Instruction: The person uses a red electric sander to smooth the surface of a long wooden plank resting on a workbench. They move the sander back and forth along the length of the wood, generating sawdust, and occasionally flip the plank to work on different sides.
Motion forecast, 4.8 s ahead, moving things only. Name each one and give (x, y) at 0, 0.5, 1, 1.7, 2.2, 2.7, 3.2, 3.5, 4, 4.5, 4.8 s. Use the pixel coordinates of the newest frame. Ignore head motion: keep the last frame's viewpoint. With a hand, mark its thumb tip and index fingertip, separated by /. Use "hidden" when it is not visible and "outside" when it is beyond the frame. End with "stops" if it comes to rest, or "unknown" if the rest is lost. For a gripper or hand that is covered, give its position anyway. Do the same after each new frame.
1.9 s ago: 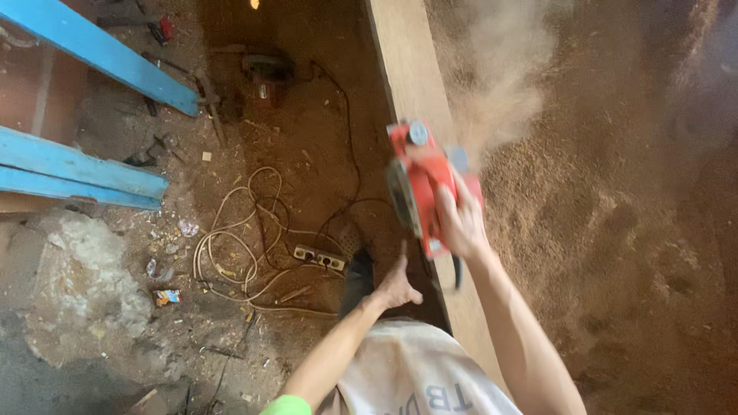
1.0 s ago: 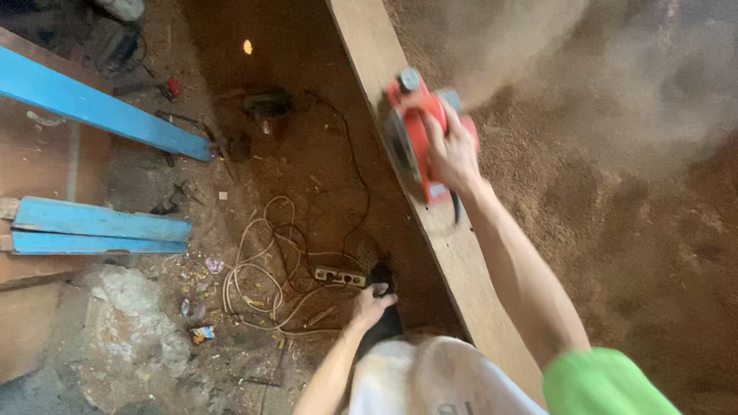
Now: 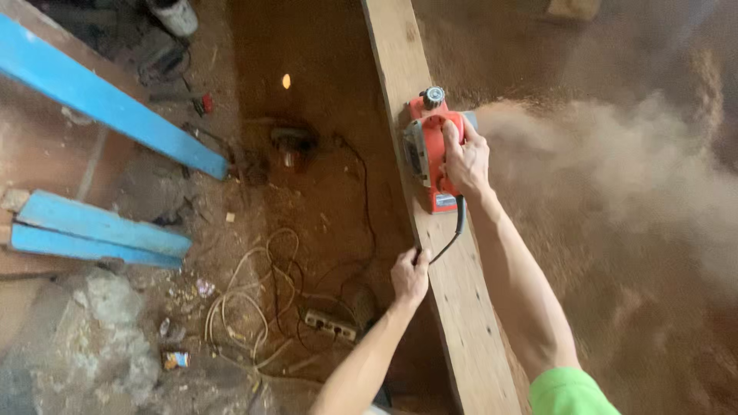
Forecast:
red electric sander (planer) with black cord: (438, 150) (435, 107) (486, 274) outside (504, 408) outside outside outside outside outside outside
long wooden plank: (444, 225) (444, 225) (444, 225) (444, 225) (444, 225) (444, 225) (461, 333) (456, 341) (460, 347) outside outside
left hand: (428, 251)/(418, 248) (417, 285)/(406, 292) (383, 332)/(368, 333) outside outside outside outside outside outside outside unknown
right hand: (448, 124)/(442, 122) (438, 74)/(436, 72) (498, 263)/(501, 237) outside (524, 392)/(506, 375) outside outside outside outside outside outside

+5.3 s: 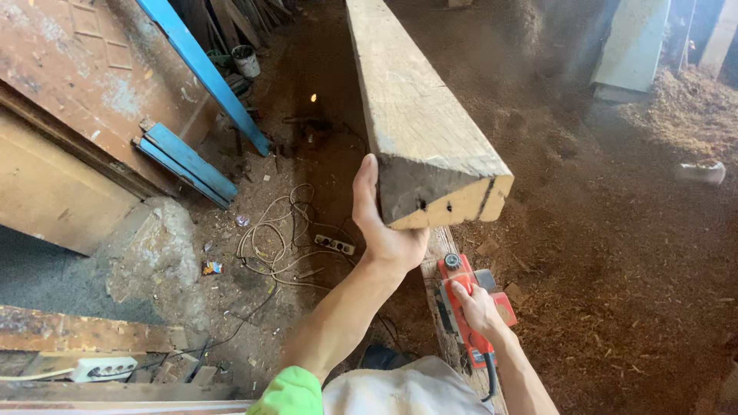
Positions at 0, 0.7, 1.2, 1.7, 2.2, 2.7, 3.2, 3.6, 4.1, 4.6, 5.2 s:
red electric sander (planer) with black cord: (473, 309) (472, 306) (471, 313) (555, 349) (465, 285) (409, 182) (413, 189) (452, 268) (446, 252) (466, 254) (458, 256)
long wooden plank: (413, 104) (443, 78) (443, 83) (422, 189) stops
left hand: (364, 164)/(402, 151) (426, 128)/(461, 117) (439, 125)/(463, 123) (458, 300)/(440, 305) (421, 307)/(420, 304) (424, 350)/(422, 341) (353, 315)/(351, 323) (370, 321)/(368, 327) (367, 319)/(366, 329) (355, 299)/(336, 303) (435, 313)/(424, 296)
right hand: (456, 285)/(458, 302) (455, 279)/(452, 290) (472, 289)/(465, 292) (566, 339)/(558, 357) (462, 298)/(468, 296) (405, 173)/(406, 172) (418, 173)/(419, 172) (464, 285)/(465, 276) (451, 256)/(455, 244) (472, 265)/(478, 251) (467, 258)/(468, 248)

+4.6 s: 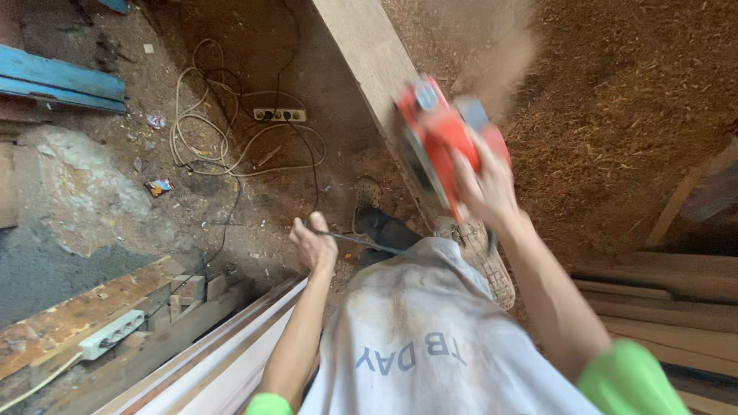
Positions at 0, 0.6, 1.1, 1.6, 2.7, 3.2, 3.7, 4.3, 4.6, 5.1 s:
red electric sander (planer) with black cord: (447, 144) (438, 153) outside (390, 130) outside (355, 13) (476, 195) (495, 203) (487, 197) (467, 214)
long wooden plank: (375, 69) (375, 69) (375, 69) (375, 69) (375, 69) (375, 69) (375, 69) (326, 30) (309, 23) (363, 62)
left hand: (316, 213)/(295, 219) (417, 214)/(396, 188) (424, 210)/(391, 176) (425, 252)/(410, 199) (381, 63)/(330, 75) (359, 167)/(353, 165) (393, 125)/(351, 128) (421, 178)/(353, 162) (418, 216)/(405, 215) (333, 254)/(360, 151)
right hand: (459, 162)/(462, 133) (453, 156)/(448, 134) outside (402, 142)/(405, 120) outside outside (502, 183)/(487, 188) (491, 217)/(494, 207) (477, 218)/(484, 201) (455, 222)/(452, 204)

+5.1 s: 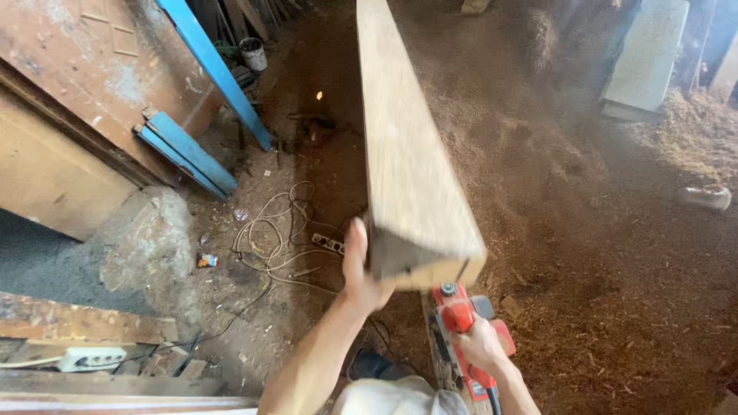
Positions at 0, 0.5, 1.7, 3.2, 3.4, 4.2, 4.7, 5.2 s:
red electric sander (planer) with black cord: (467, 334) (472, 333) (451, 233) hidden hidden hidden hidden hidden
long wooden plank: (404, 144) (414, 118) (350, 190) (364, 124) (363, 122) (384, 119) (401, 129) (384, 117)
left hand: (357, 231)/(392, 209) (364, 177)/(401, 170) (309, 333)/(286, 311) (305, 194)/(297, 208) (312, 184)/(309, 202) (342, 122)/(343, 140) (393, 81)/(385, 102) (392, 71)/(385, 87)
right hand: (454, 336)/(456, 323) (454, 336)/(459, 324) (453, 285)/(472, 270) (313, 173)/(315, 173) (331, 118)/(327, 112) (373, 79)/(375, 82) (452, 70)/(459, 83) (432, 92)/(434, 101)

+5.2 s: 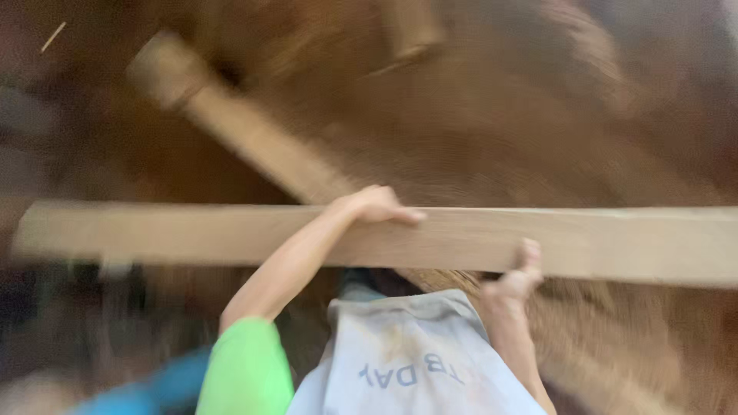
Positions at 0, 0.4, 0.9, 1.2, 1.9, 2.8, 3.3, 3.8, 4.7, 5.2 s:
long wooden plank: (404, 239) outside outside outside outside outside outside outside outside outside
left hand: (420, 224)/(395, 218) (382, 235)/(372, 228) (391, 262)/(382, 219) (410, 274)/(417, 236) (480, 289)/(492, 248) (602, 403)/(587, 382) outside outside/(580, 399) outside outside
right hand: (529, 243)/(521, 235) (463, 333)/(455, 316) (456, 345)/(436, 339) (443, 337)/(426, 338) (543, 399)/(602, 385) outside/(641, 399) outside outside outside outside

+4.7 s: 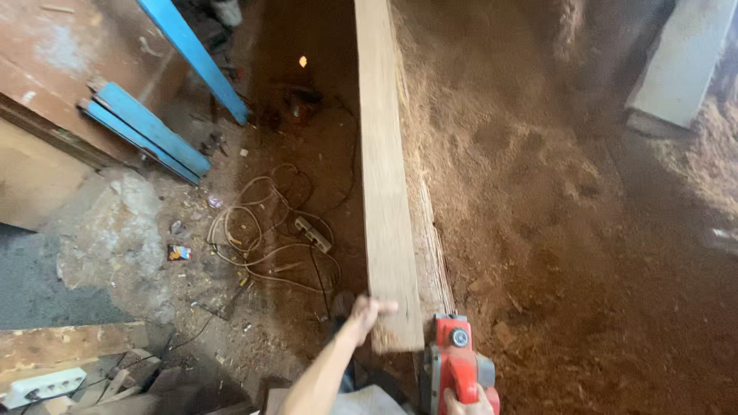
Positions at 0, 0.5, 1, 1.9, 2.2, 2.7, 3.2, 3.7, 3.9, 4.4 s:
red electric sander (planer) with black cord: (461, 371) (482, 373) (467, 389) (459, 406) outside outside (452, 343) (437, 246) (446, 357) (417, 236)
long wooden plank: (384, 167) (381, 191) (405, 292) (423, 208) (402, 220) (432, 253) (395, 234) stops
left hand: (394, 309)/(394, 304) (384, 370)/(386, 367) (366, 323)/(407, 302) (312, 294)/(397, 276) (313, 310)/(394, 271) (432, 331)/(413, 332) (404, 385)/(398, 382) outside (360, 402)/(369, 393) (381, 301)/(366, 294)
right hand: (449, 383)/(452, 377) (464, 362)/(468, 360) (455, 362)/(463, 360) (442, 393)/(446, 387) (484, 399)/(482, 399) outside (448, 357)/(450, 350) (427, 242)/(424, 229) (432, 375)/(438, 376) (416, 232)/(420, 238)

